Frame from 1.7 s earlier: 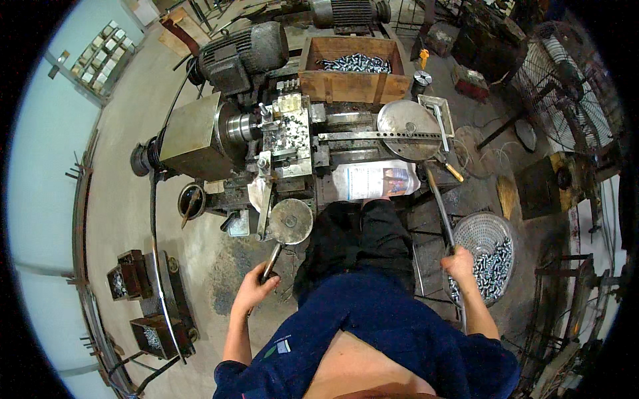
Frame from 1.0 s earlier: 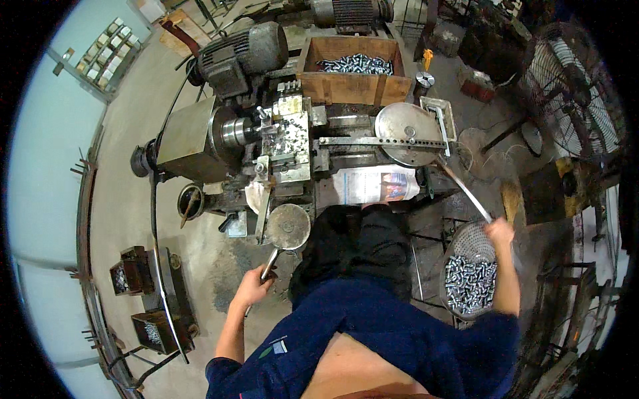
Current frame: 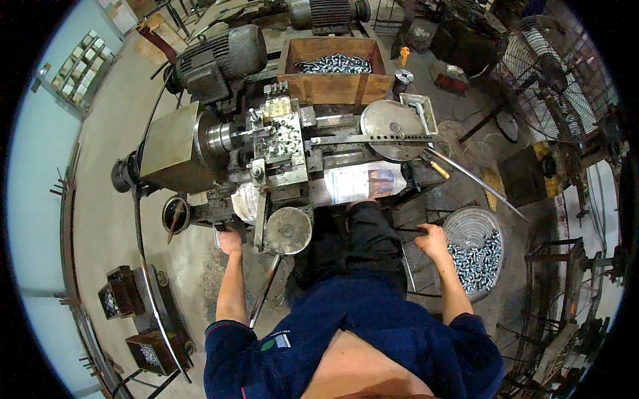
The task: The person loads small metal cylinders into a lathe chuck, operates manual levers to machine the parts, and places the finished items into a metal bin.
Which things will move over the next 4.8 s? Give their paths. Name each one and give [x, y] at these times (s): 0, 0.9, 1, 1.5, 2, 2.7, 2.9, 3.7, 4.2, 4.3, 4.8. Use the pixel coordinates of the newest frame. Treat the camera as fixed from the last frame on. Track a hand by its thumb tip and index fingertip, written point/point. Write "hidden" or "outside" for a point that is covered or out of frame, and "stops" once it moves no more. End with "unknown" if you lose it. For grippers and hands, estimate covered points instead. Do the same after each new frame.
long curved collet lever: [146, 277] [146, 277] [146, 277] [146, 277] [170, 273] [171, 259] [170, 277] [184, 267] [189, 271] stops
small metal cylinder: hidden hidden hidden hidden hidden hidden hidden [462, 242] [443, 200] [390, 175] [296, 189]
left hand: [229, 224]/[225, 235] [233, 224]/[225, 225] [230, 226]/[223, 226] [141, 262]/[141, 266] [181, 264]/[174, 268] [175, 252]/[176, 254] [167, 270]/[171, 274] [173, 255]/[176, 266] [180, 226]/[170, 215] [213, 204]/[209, 193] [291, 195]/[297, 206]
right hand: [420, 237]/[421, 224] [296, 159]/[286, 141] [276, 152]/[267, 139] [255, 142]/[253, 135] [254, 144]/[253, 136] [400, 148]/[396, 129] [469, 199]/[472, 191] [461, 246]/[466, 245] [441, 217]/[444, 202] [398, 208]/[396, 186] [313, 230]/[299, 207]

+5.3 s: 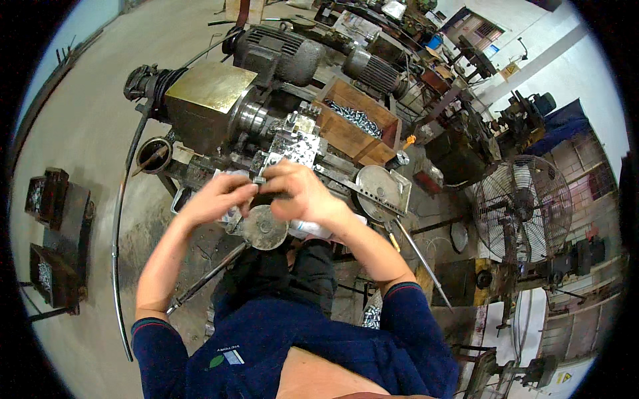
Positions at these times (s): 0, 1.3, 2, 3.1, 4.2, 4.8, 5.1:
long steel feed lever on large disc: [423, 261] [423, 261] [425, 263] [394, 281] [427, 264] stops
long curved collet lever: [116, 231] [78, 212] [96, 201] [96, 201] [96, 201] [96, 201] [105, 212]
short black switch handle: hidden hidden [173, 194] [190, 196] [181, 197] hidden hidden
small metal cylinder: [258, 181] [271, 125] [267, 126] [267, 126] [267, 126] [266, 124] [254, 120]
left hand: [254, 186]/[253, 197] [79, 212]/[76, 204] [167, 198]/[167, 190] [213, 279]/[210, 267] [185, 202]/[175, 203] [130, 174]/[128, 168] [114, 212]/[101, 216]
right hand: [279, 206]/[265, 190] [274, 146]/[270, 128] [419, 266]/[424, 260] [392, 298]/[396, 302] [361, 290]/[363, 281] [275, 149]/[272, 133] [263, 143]/[263, 133]

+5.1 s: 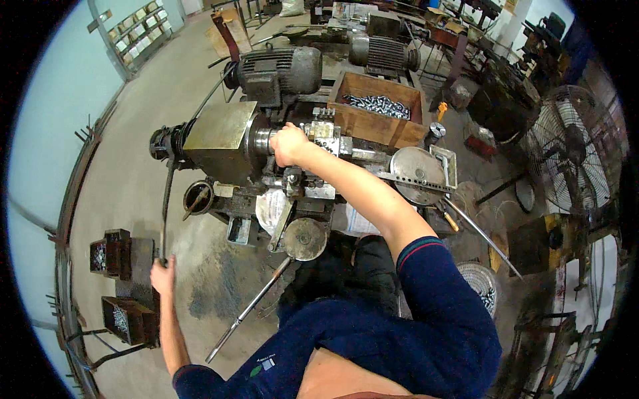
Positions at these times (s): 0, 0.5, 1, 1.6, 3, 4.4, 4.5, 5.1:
long curved collet lever: [163, 259] [174, 261] [170, 248] [179, 247] [175, 279] [171, 280] [144, 273] [153, 254]
small metal cylinder: [275, 142] [324, 119] hidden hidden hidden hidden hidden hidden
small metal cylinder: hidden hidden hidden [459, 303] [322, 220] [285, 145] stops
left hand: [173, 257]/[162, 263] [183, 259]/[182, 261] [180, 248]/[180, 249] [180, 254]/[187, 253] [319, 218]/[322, 224] [173, 279]/[167, 278] [144, 273]/[140, 272] [215, 240]/[208, 234]
right hand: [285, 161]/[283, 152] [324, 144]/[329, 137] [423, 201]/[423, 184] [456, 306]/[456, 307] [335, 245]/[321, 229] [290, 155]/[293, 147] [288, 154]/[291, 146] [386, 180]/[383, 166]

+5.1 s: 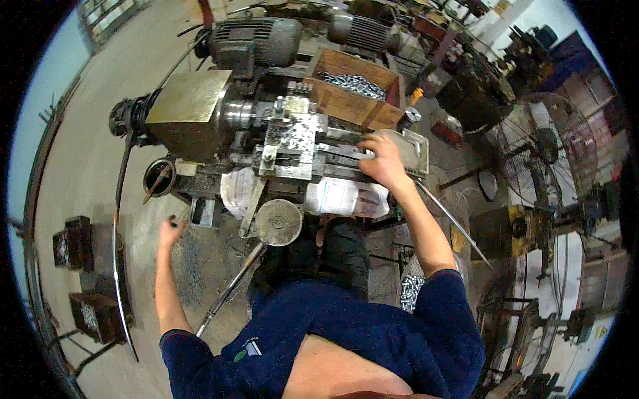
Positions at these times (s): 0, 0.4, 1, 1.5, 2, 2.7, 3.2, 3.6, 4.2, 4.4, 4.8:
long steel feed lever on large disc: [457, 223] [455, 222] [410, 264] [425, 250] [457, 224] stops
long curved collet lever: [115, 247] [115, 247] [115, 247] [115, 247] [115, 247] [115, 247] [116, 239] [141, 255] [142, 248] [144, 247] [160, 234]
short black switch handle: hidden [186, 204] [204, 208] [204, 208] [204, 208] [198, 208] hidden hidden hidden hidden hidden
small metal cylinder: [262, 117] [262, 117] [262, 117] [262, 117] [262, 117] [262, 117] [258, 114] [243, 117] [358, 97] hidden hidden
left hand: [179, 222]/[171, 216] [185, 215]/[184, 209] [246, 279]/[242, 265] [246, 280]/[241, 269] [197, 229]/[194, 225] [200, 216]/[191, 213] [117, 208]/[111, 207] [148, 256]/[139, 265] [146, 245]/[147, 249] [144, 243]/[145, 248] [142, 238]/[142, 240]
right hand: [366, 163]/[364, 148] [447, 223]/[452, 212] [404, 281]/[411, 281] [424, 269]/[430, 272] [429, 229]/[447, 214] [406, 238]/[407, 226] [266, 136]/[262, 122] [254, 138]/[253, 128] [354, 121]/[355, 112] [339, 148]/[339, 127] [386, 268]/[391, 260]

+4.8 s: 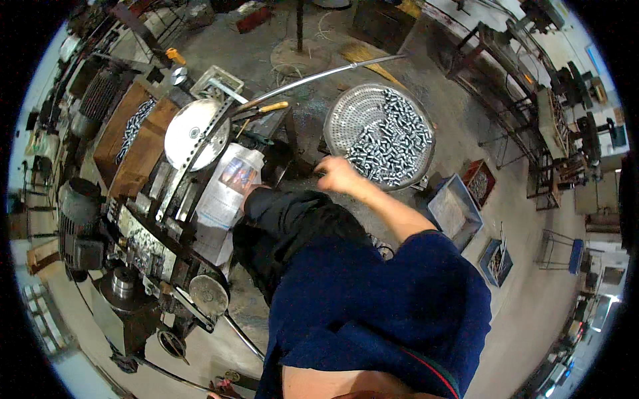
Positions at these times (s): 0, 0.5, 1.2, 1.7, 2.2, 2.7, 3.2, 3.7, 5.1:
long steel feed lever on large disc: [319, 75] [319, 75] [319, 75] [319, 75] [319, 75] [319, 75] [319, 75] [319, 75] [322, 156]
long curved collet lever: [195, 385] [185, 395] [185, 395] [185, 395] [185, 395] outside outside outside outside
small metal cylinder: hidden [366, 135] [189, 279] [188, 292] [170, 321] [128, 265] stops
left hand: [214, 377]/[217, 375] [206, 377]/[206, 377] [179, 282]/[182, 280] [188, 294]/[193, 291] [171, 324]/[180, 320] [232, 391]/[231, 393] outside [195, 386]/[189, 388] [238, 348]/[237, 346]
right hand: [321, 183]/[317, 170] [369, 138]/[371, 137] [223, 292]/[203, 286] [220, 299]/[201, 294] [192, 314]/[182, 318] [139, 263]/[135, 259] [140, 263]/[135, 255] [141, 231]/[126, 228] [344, 175]/[346, 167]

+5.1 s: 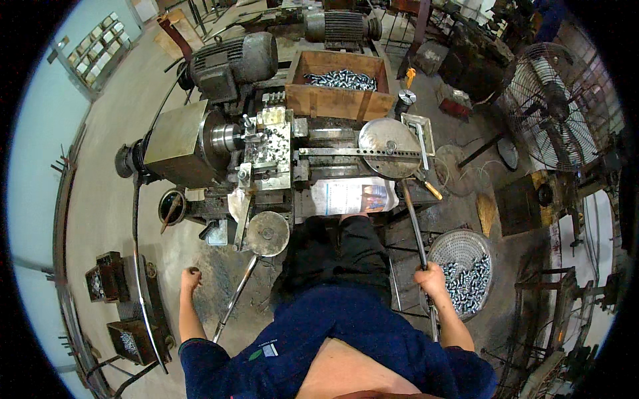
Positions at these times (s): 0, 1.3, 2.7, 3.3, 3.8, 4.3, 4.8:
long steel feed lever on large disc: [420, 249] [465, 208] stops
small metal cylinder: [241, 137] [241, 137] [254, 206] [275, 214] [286, 208] [288, 209] [291, 210]
left hand: [199, 273]/[199, 271] [218, 237]/[210, 235] [245, 211]/[242, 212] [264, 208]/[277, 223] [273, 203]/[287, 223] [275, 203]/[288, 223] [280, 202]/[291, 226]
right hand: [419, 274]/[423, 272] [413, 203]/[414, 186] [274, 240]/[260, 217] [291, 245]/[278, 226] [298, 235]/[283, 219] [303, 241]/[287, 225] [301, 242]/[290, 222]

